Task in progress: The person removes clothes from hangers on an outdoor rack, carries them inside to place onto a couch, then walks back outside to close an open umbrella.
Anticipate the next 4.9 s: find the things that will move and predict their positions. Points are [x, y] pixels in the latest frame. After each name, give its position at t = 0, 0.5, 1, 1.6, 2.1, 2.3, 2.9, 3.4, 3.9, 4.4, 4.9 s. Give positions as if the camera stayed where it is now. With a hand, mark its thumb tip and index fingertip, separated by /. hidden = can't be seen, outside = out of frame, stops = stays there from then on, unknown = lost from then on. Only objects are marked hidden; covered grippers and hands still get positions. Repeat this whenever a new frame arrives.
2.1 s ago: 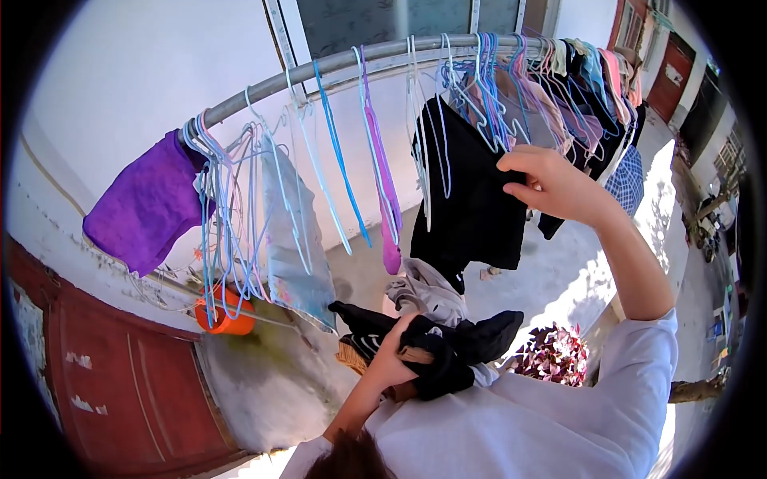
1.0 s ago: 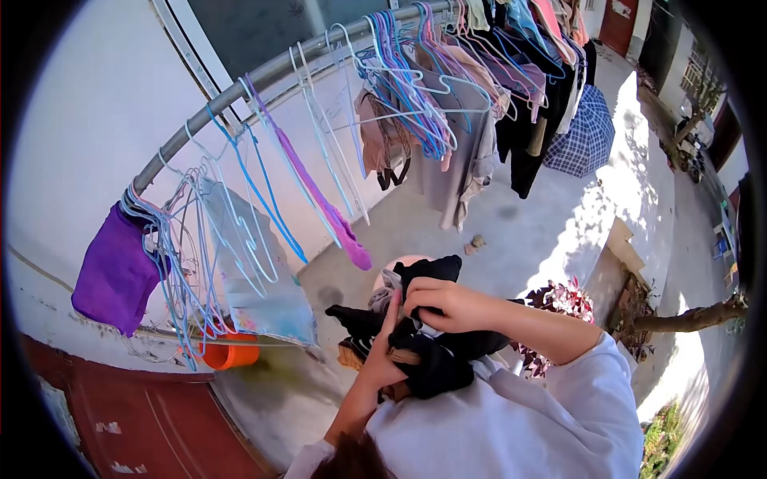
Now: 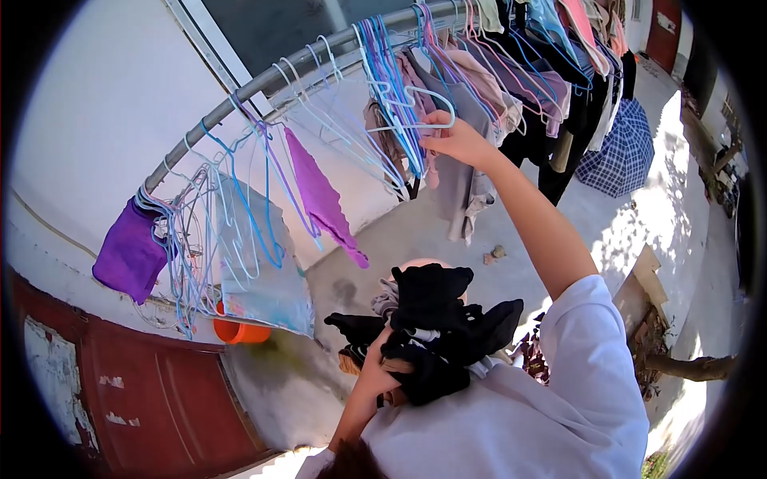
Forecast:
bundle of mostly dark clothes: [425, 356] [445, 353] [454, 354] [453, 348] [443, 334] [443, 332] [430, 330] [432, 329] [441, 336] [443, 344] [448, 338]
small black shorts: [429, 296] [443, 292] [451, 293] [446, 287] [435, 277] [435, 275] [418, 274] [422, 273] [433, 277] [435, 285] hidden
dusty pink underwear: [424, 126] [456, 128] [459, 169] [454, 156] [442, 169] [447, 175] [448, 139] [459, 155] [456, 171] [493, 218] [427, 257]
left hand: [423, 363]/[410, 317] [439, 360]/[424, 315] [449, 361]/[432, 318] [448, 354]/[428, 313] [438, 343]/[414, 303] [436, 340]/[414, 301] [424, 343]/[399, 306] [428, 339]/[405, 300] [437, 343]/[417, 304] [437, 350]/[414, 313] [450, 336]/[437, 309]
right hand: [423, 143]/[421, 125] [458, 156]/[475, 154] [475, 199]/[476, 192] [461, 220]/[459, 219] [440, 234]/[441, 229] [445, 142]/[445, 135] [401, 97]/[402, 95] [431, 101]/[423, 105] [446, 95]/[438, 100] [464, 185]/[465, 180] [447, 295]/[430, 289]

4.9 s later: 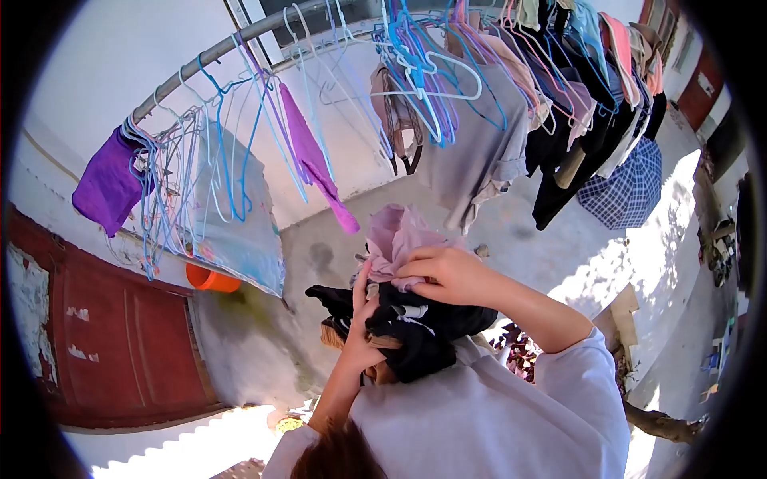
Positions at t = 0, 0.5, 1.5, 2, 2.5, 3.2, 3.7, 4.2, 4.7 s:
bundle of mostly dark clothes: [407, 332] [396, 339] [382, 341] [378, 350] [365, 355] [334, 341] [299, 321] [278, 324] [267, 332]
dusty pink underwear: [401, 239] [403, 272] [380, 277] [376, 283] [360, 293] [329, 288] [305, 269] [295, 274] [285, 284]
beige bra with black straps: [397, 117] [386, 117] [413, 135] [411, 150] [407, 151] [349, 95] [322, 120] [309, 155] [293, 193]
left hand: [411, 330]/[403, 297] [395, 350]/[387, 326] [377, 359]/[370, 333] [374, 363]/[367, 341] [367, 368]/[358, 348] [328, 367]/[319, 334] [296, 340]/[295, 311] [278, 336]/[280, 307] [265, 343]/[270, 312]
right hand: [416, 285]/[399, 274] [396, 163]/[400, 151] [407, 175]/[409, 173] [417, 201]/[417, 198] [412, 204]/[419, 199] [351, 81]/[356, 82] [349, 77]/[343, 89] [322, 113]/[339, 105] [345, 209]/[354, 199]

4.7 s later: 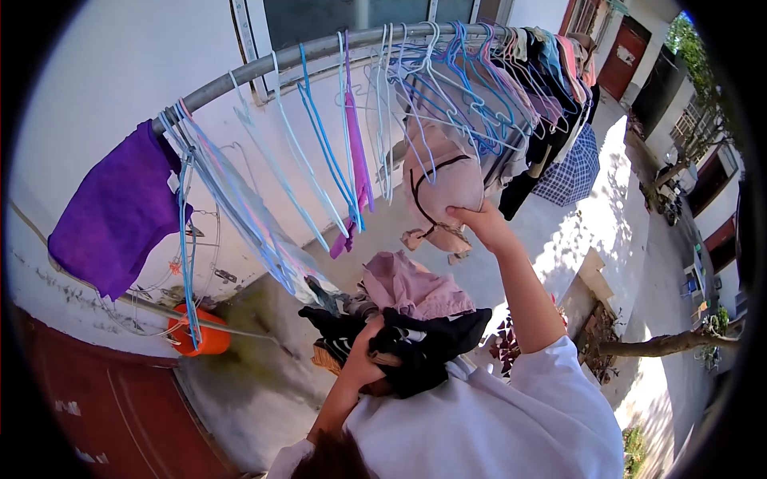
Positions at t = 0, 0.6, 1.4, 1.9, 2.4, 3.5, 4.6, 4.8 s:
bundle of mostly dark clothes: [405, 344] [420, 344] [437, 340] [441, 336] [467, 309] [507, 250] [519, 248] [516, 250]
dusty pink underwear: [413, 287] hidden hidden hidden hidden [519, 223] [536, 228] [533, 228]
beige bra with black straps: [441, 192] [444, 271] [457, 285] [459, 284] [476, 262] [491, 210] [503, 207] [502, 210]
gray top: [479, 126] [479, 126] [479, 126] [479, 126] [479, 126] [475, 139] [522, 196] [521, 190]
left hand: [408, 355]/[400, 323] [434, 355]/[421, 302] [453, 356]/[441, 290] [457, 359]/[454, 290] [484, 330]/[485, 290] [506, 258]/[488, 235] [515, 259]/[500, 227] [511, 261]/[495, 228]
right hand: [452, 208]/[448, 201] [472, 334]/[467, 309] [472, 308]/[474, 302] [469, 321]/[462, 316] [494, 296]/[494, 294] [507, 106]/[509, 110] [549, 120]/[546, 122] [531, 107]/[523, 100]

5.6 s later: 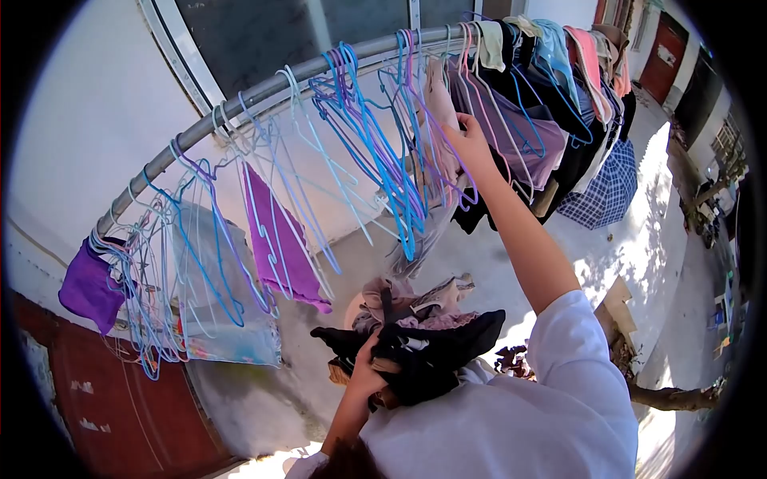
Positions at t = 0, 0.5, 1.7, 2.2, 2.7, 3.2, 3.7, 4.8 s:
bundle of mostly dark clothes: [413, 352] [419, 351] [416, 353] [431, 353] [433, 350] [432, 348] [431, 350] [421, 348]
dusty pink underwear: [441, 320] [447, 322] [445, 321] [459, 324] [457, 320] [457, 317] [453, 320] [438, 317]
beige bra with black straps: [405, 299] [412, 300] [405, 301] [422, 302] [419, 299] [415, 298] [415, 297] [400, 300]
gray top: [429, 228] [468, 262] hidden [488, 275] [492, 254] [497, 272] [496, 289] [457, 307]
pale peach underwear: [441, 126] [459, 150] [423, 247] [492, 232] [478, 230] [498, 252] [482, 272] [455, 276]
black garment: [470, 210] [470, 210] [470, 210] [470, 210] [484, 171] [495, 183] [463, 188] [459, 208]
left hand: [408, 361]/[396, 329] [411, 362]/[403, 328] [409, 363]/[399, 330] [424, 363]/[416, 329] [423, 360]/[412, 326] [425, 357]/[413, 324] [421, 358]/[409, 326] [413, 363]/[398, 326]
right hand: [441, 124]/[452, 120] [474, 202]/[482, 192] [426, 260]/[425, 259] [511, 192]/[527, 184] [490, 196]/[498, 189] [519, 199]/[527, 193] [477, 240]/[481, 231] [463, 249]/[468, 250]

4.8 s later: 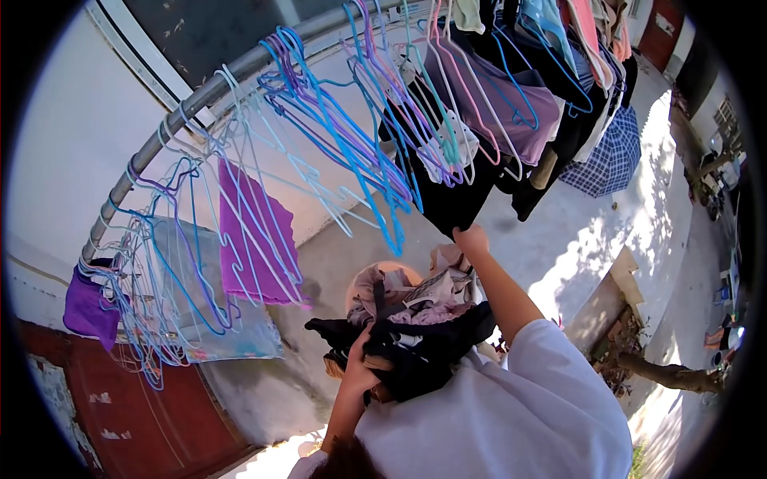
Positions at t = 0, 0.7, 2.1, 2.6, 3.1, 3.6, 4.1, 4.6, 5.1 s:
bundle of mostly dark clothes: [407, 345] [404, 343] [401, 353] [394, 355] [387, 357] [392, 357] [399, 351] [398, 340] [398, 333]
dusty pink underwear: [425, 311] [419, 312] [425, 324] [421, 329] [417, 335] [425, 329] [430, 322] [424, 308] [420, 297]
beige bra with black straps: [383, 295] [376, 293] [377, 303] [374, 304] [372, 305] [378, 305] [377, 297] [369, 292] [365, 288]
gray top: [455, 287] [438, 286] [436, 297] [435, 297] [433, 305] [442, 299] [464, 285] [444, 258] [438, 248]
pale peach underwear: [448, 259] hidden hidden hidden hidden [473, 311] [467, 264] [436, 234] [432, 231]
black garment: [449, 186] [458, 200] [475, 227] [473, 230] [469, 239] [467, 228] [435, 217] [401, 199] [417, 185]
right hand: [457, 229]/[462, 229] [465, 256]/[469, 255] [477, 318]/[485, 312] [468, 333]/[475, 327] [460, 339]/[467, 337] [501, 298]/[508, 291] [478, 226]/[462, 171] [435, 188]/[407, 158] [426, 169]/[418, 158]

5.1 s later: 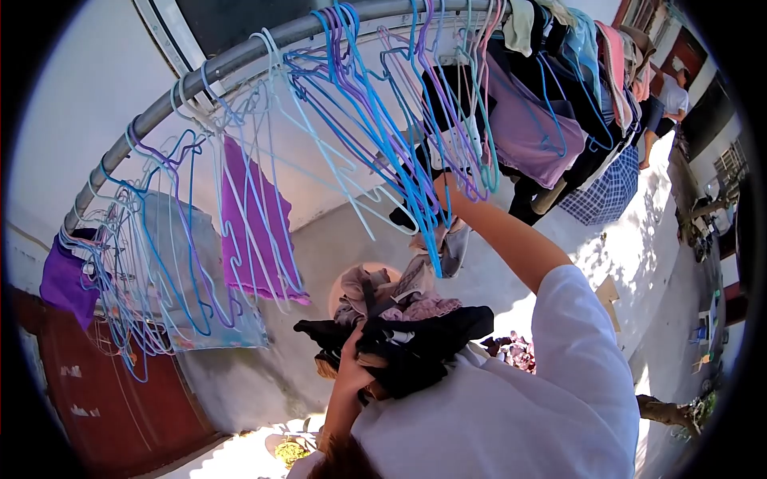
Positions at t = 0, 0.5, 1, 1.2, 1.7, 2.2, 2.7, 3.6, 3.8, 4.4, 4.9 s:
bundle of mostly dark clothes: [399, 342] [397, 344] [398, 356] [412, 353] [506, 330] [607, 290] [641, 246] [682, 225] [689, 215] [699, 183] [699, 166]
dusty pink underwear: [425, 309] [424, 311] [426, 324] [440, 325] hidden hidden hidden hidden hidden hidden hidden
beige bra with black straps: [369, 293] [370, 296] [383, 296] [410, 293] [513, 275] [621, 247] [651, 234] [687, 222] [693, 213] [702, 182] [699, 163]
gray top: [437, 257] [439, 289] [431, 283] [458, 287] hidden hidden hidden hidden hidden hidden hidden
pale peach underwear: [434, 239] [460, 282] [491, 336] [513, 351] [575, 367] [621, 331] [649, 302] [689, 256] [697, 245] [704, 210] [705, 189]
black garment: [425, 192] [472, 224] [491, 296] [533, 307] [590, 328] [644, 300] [660, 280] [694, 251] [700, 239] [706, 207] [704, 182]
left hand: [394, 354]/[382, 324] [385, 358]/[372, 326] [384, 364]/[381, 327] [398, 360]/[400, 320] [498, 333]/[505, 298] [609, 288]/[613, 265] [644, 259]/[649, 250] [684, 233]/[685, 230] [690, 224]/[692, 217] [705, 192]/[706, 193] [702, 173]/[702, 169]
right hand: [436, 177]/[430, 165] [471, 256]/[472, 253] [521, 316]/[527, 301] [564, 345]/[570, 334] [609, 368]/[611, 360] [637, 336]/[643, 328] [658, 302]/[659, 298] [693, 261]/[695, 260] [701, 248]/[701, 247] [708, 214]/[708, 212] [707, 189]/[707, 188]

